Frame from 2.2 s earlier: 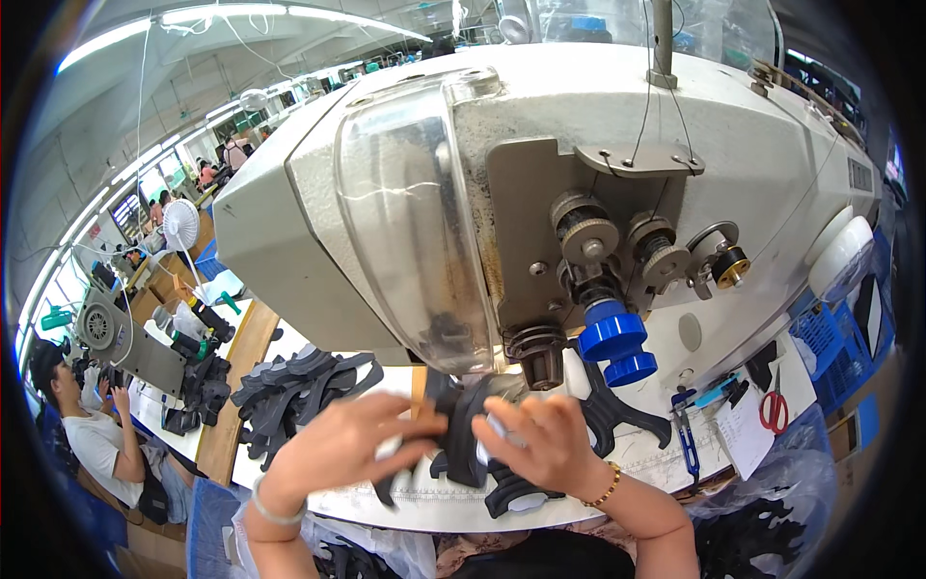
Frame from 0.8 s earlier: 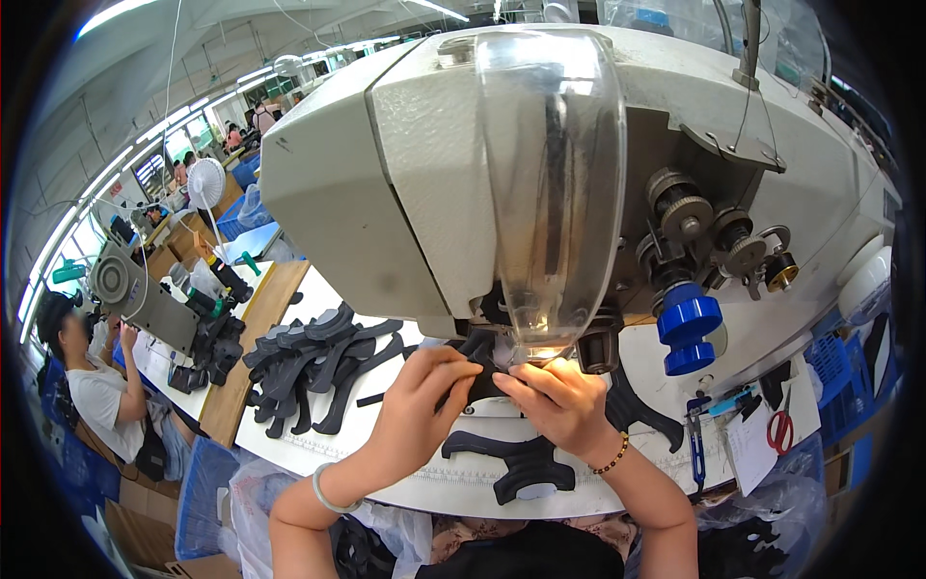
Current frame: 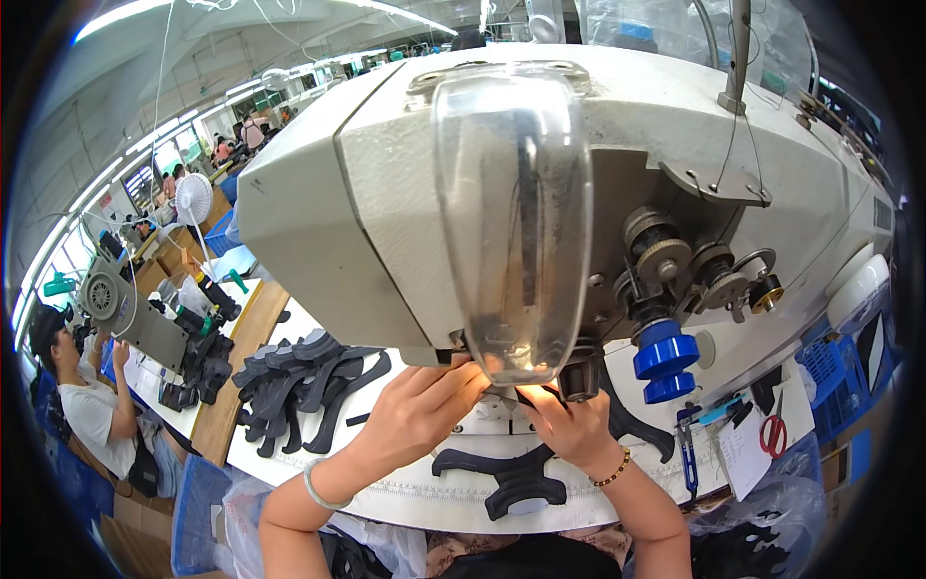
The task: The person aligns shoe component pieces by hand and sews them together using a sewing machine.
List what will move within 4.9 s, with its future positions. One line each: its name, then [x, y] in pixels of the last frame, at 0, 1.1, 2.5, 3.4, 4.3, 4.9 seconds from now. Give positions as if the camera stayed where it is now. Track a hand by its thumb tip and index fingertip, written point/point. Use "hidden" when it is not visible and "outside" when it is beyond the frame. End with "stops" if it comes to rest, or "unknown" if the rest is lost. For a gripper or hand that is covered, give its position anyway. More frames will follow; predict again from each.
black branched shoe upper piece: [503, 391] hidden hidden [330, 349] hidden hidden
black branched shoe upper piece: [621, 418] [621, 418] [621, 418] [634, 418] [465, 407] [472, 430]
narrow black fabric strip: [359, 420] [359, 420] [359, 420] [359, 420] [335, 377] hidden
left hand: [464, 403]/[480, 378] [457, 387]/[482, 370] [442, 367]/[448, 355] [310, 385]/[312, 362] [334, 383]/[333, 368] [467, 419]/[481, 391]
right hand: [528, 401]/[521, 389] [517, 412]/[513, 387] [519, 412]/[511, 395] [611, 442]/[627, 407] [506, 430]/[475, 410] [508, 432]/[481, 413]

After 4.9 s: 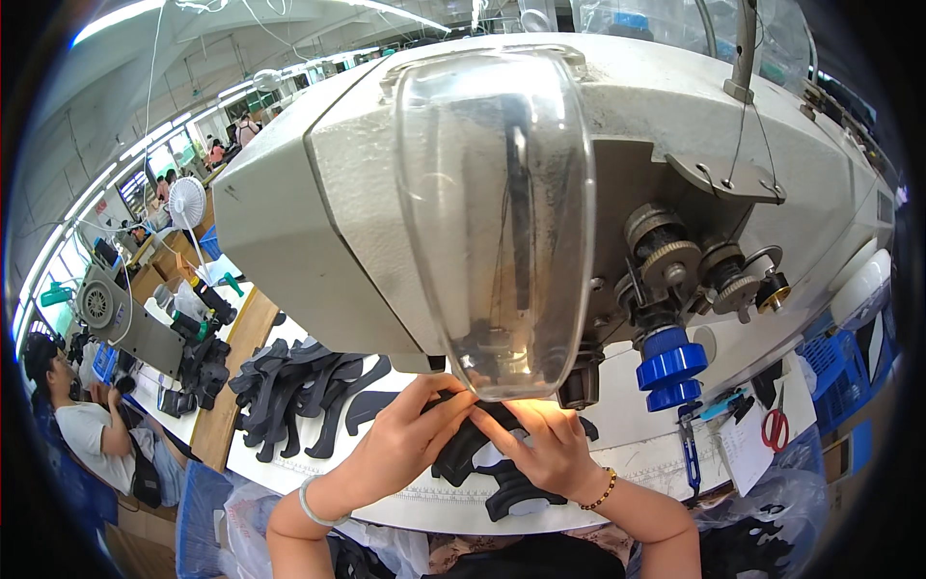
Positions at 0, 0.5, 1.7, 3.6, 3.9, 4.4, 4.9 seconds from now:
black branched shoe upper piece: [469, 434] [459, 442] [455, 425] [486, 478] [425, 449] [425, 432] [475, 386]
left hand: [464, 422]/[478, 394] [457, 422]/[477, 395] [450, 409]/[478, 377] [450, 551]/[470, 519] [447, 485]/[427, 481] [378, 413]/[399, 427] [459, 400]/[449, 400]
right hand: [507, 434]/[479, 415] [509, 436]/[474, 415] [511, 421]/[477, 398] [509, 482]/[486, 475] [506, 446]/[484, 420] [490, 441]/[461, 426] [528, 400]/[514, 393]

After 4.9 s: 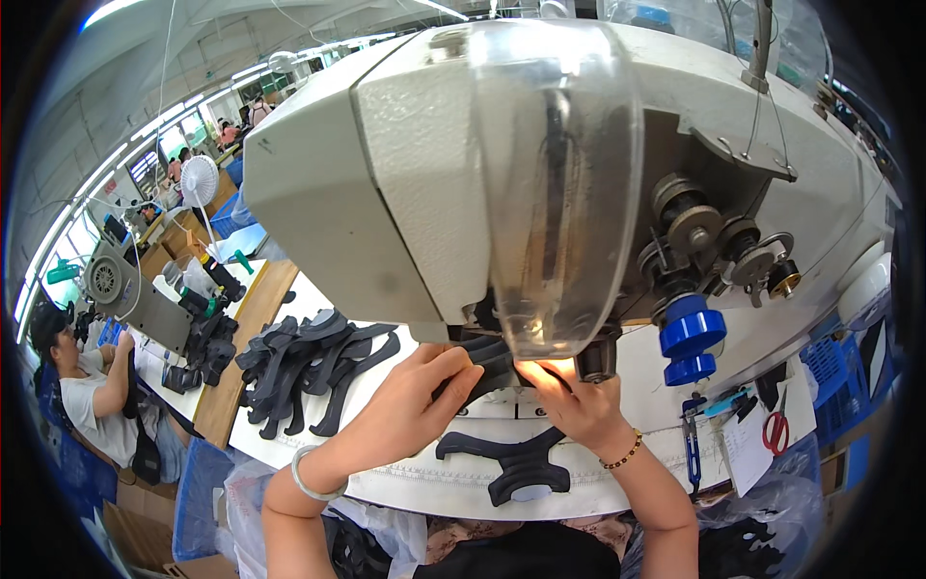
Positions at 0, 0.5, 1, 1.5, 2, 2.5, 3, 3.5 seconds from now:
left hand: [474, 377]/[464, 377] [484, 365]/[482, 360] [475, 398]/[488, 371] [455, 383]/[490, 356] [457, 380]/[484, 361] [446, 377]/[485, 363] [443, 366]/[461, 352] [454, 359]/[483, 345]
right hand: [540, 383]/[526, 376] [534, 391]/[524, 386] [534, 399]/[524, 381] [535, 398]/[524, 371] [541, 401]/[528, 383] [531, 400]/[536, 395] [529, 416]/[518, 389] [521, 390]/[519, 377]

